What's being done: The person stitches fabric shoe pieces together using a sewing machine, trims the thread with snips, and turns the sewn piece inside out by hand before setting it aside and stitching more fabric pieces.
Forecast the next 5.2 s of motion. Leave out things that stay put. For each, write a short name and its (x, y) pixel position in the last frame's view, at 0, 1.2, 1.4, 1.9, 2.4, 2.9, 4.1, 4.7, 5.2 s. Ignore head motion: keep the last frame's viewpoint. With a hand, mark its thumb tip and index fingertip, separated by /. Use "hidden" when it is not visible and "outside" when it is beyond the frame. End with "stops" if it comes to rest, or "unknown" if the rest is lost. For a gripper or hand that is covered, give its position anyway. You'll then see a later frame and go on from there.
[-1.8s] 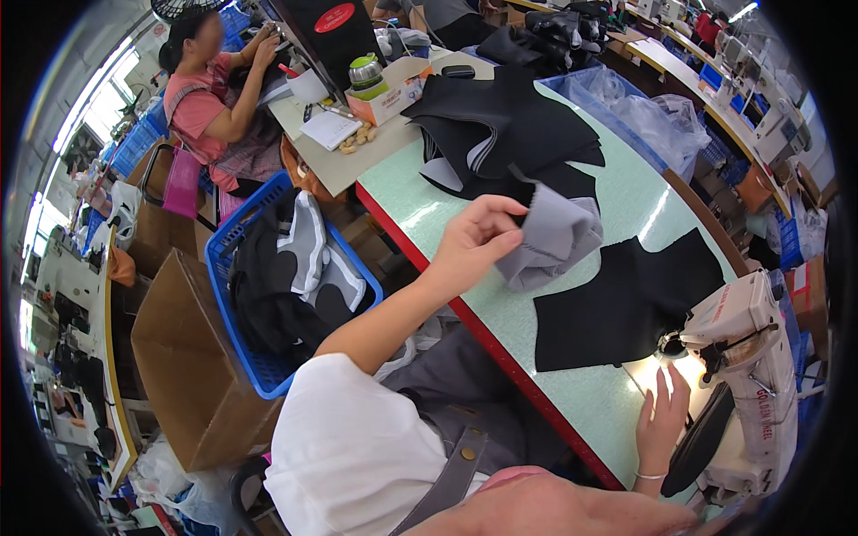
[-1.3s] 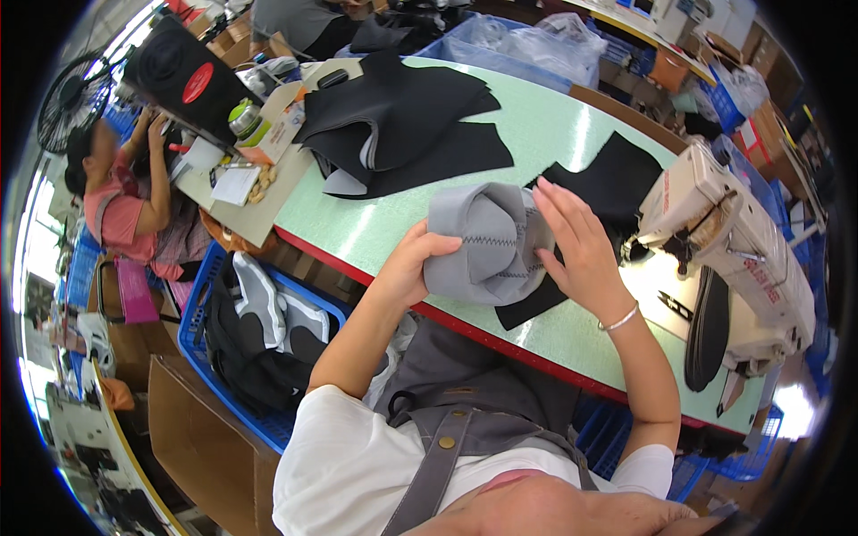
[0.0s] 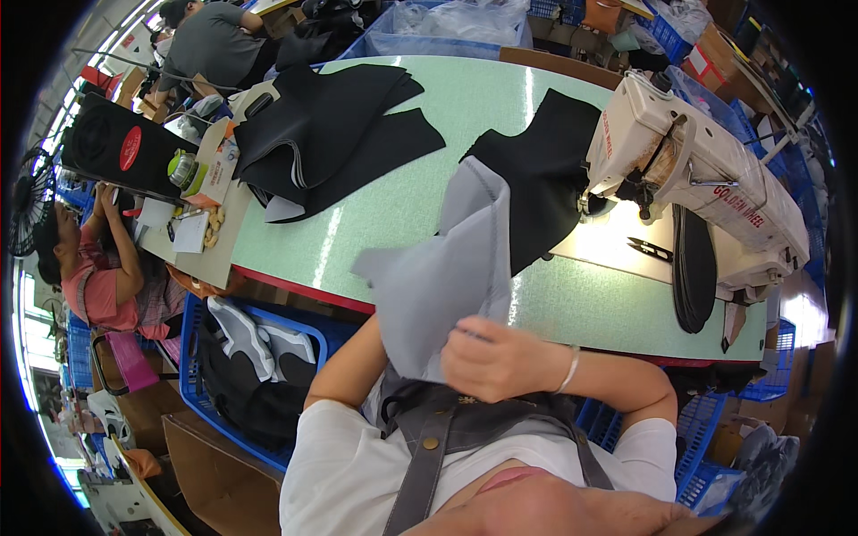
grey and black sewn fabric bootie: (442, 275) (460, 244) (475, 243) (461, 237) (474, 237) (474, 240) (700, 325) hidden hidden
black thread snips: (652, 249) (652, 249) (652, 249) (632, 241) (591, 285) (583, 277) (662, 271) stops
black fabric shoe upper piece: (536, 174) (536, 174) (536, 174) (536, 174) (536, 174) (536, 174) (536, 174) (496, 208) (499, 204)
left hand: (469, 324)/(495, 229) (454, 357)/(489, 291) (473, 315)/(486, 266) (445, 330)/(460, 247) (462, 327)/(473, 235) (472, 331)/(481, 238) (476, 368)/(513, 355) (403, 266)/(448, 243) (441, 239)/(473, 232)
right hand: (463, 372)/(459, 361) (519, 293)/(512, 260) (533, 290)/(551, 240) (631, 253)/(638, 242) (565, 286)/(582, 260) (551, 280)/(573, 256) (748, 381)/(753, 365) unknown

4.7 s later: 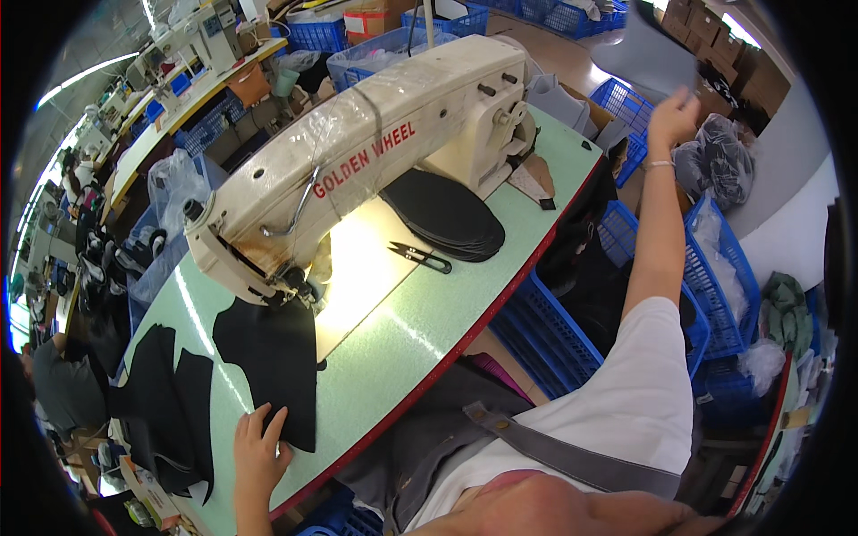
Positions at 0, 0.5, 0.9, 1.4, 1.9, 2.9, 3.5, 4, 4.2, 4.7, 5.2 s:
black fabric shoe upper piece: (275, 362) (271, 360) (269, 343) (255, 318) (273, 307) (274, 312) (280, 311) (280, 314) (282, 312) (275, 309) (275, 307)
black oval fabric sole piece: (446, 212) (446, 212) (446, 212) (446, 212) (446, 212) (446, 212) (446, 212) (446, 212) (446, 212) (363, 285) (356, 300)
left hand: (284, 450)/(283, 411) (276, 414)/(284, 390) (283, 398)/(275, 379) (297, 361)/(299, 348) (314, 347)/(316, 330) (327, 357)/(327, 329) (331, 348)/(328, 330) (328, 353)/(327, 335) (330, 348)/(329, 330) (318, 344)/(316, 332) (323, 346)/(322, 336)
right hand: (681, 88)/(684, 91) (605, 166)/(602, 157) (438, 269)/(415, 263) (359, 241)/(351, 234) (377, 270)/(374, 293) (358, 296)/(337, 297) (354, 308)/(343, 306) (358, 313)/(338, 307) (358, 309)/(341, 303) (395, 268)/(393, 263) (371, 292)/(347, 295)

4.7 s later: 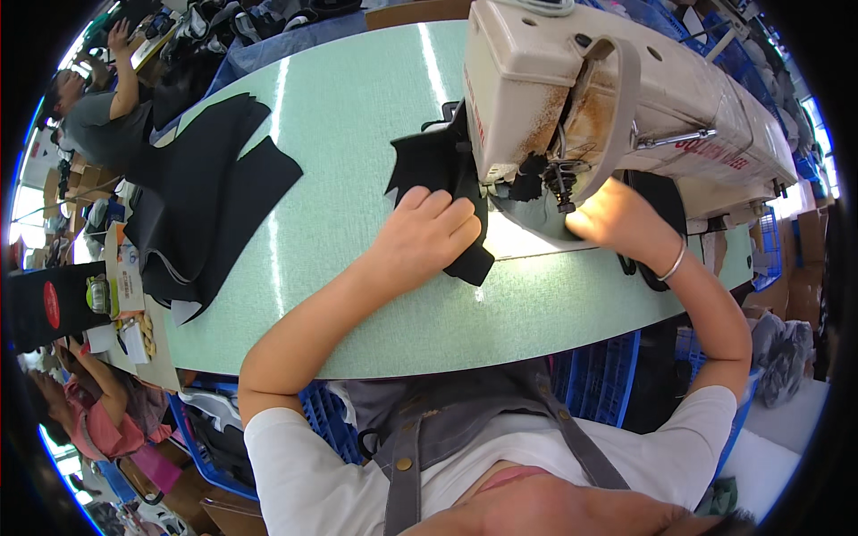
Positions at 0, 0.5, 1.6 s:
black oval fabric sole piece: (539, 214) (535, 229) (518, 215)
right hand: (582, 226)/(587, 222) (549, 231)/(525, 214) (531, 201)/(513, 191)

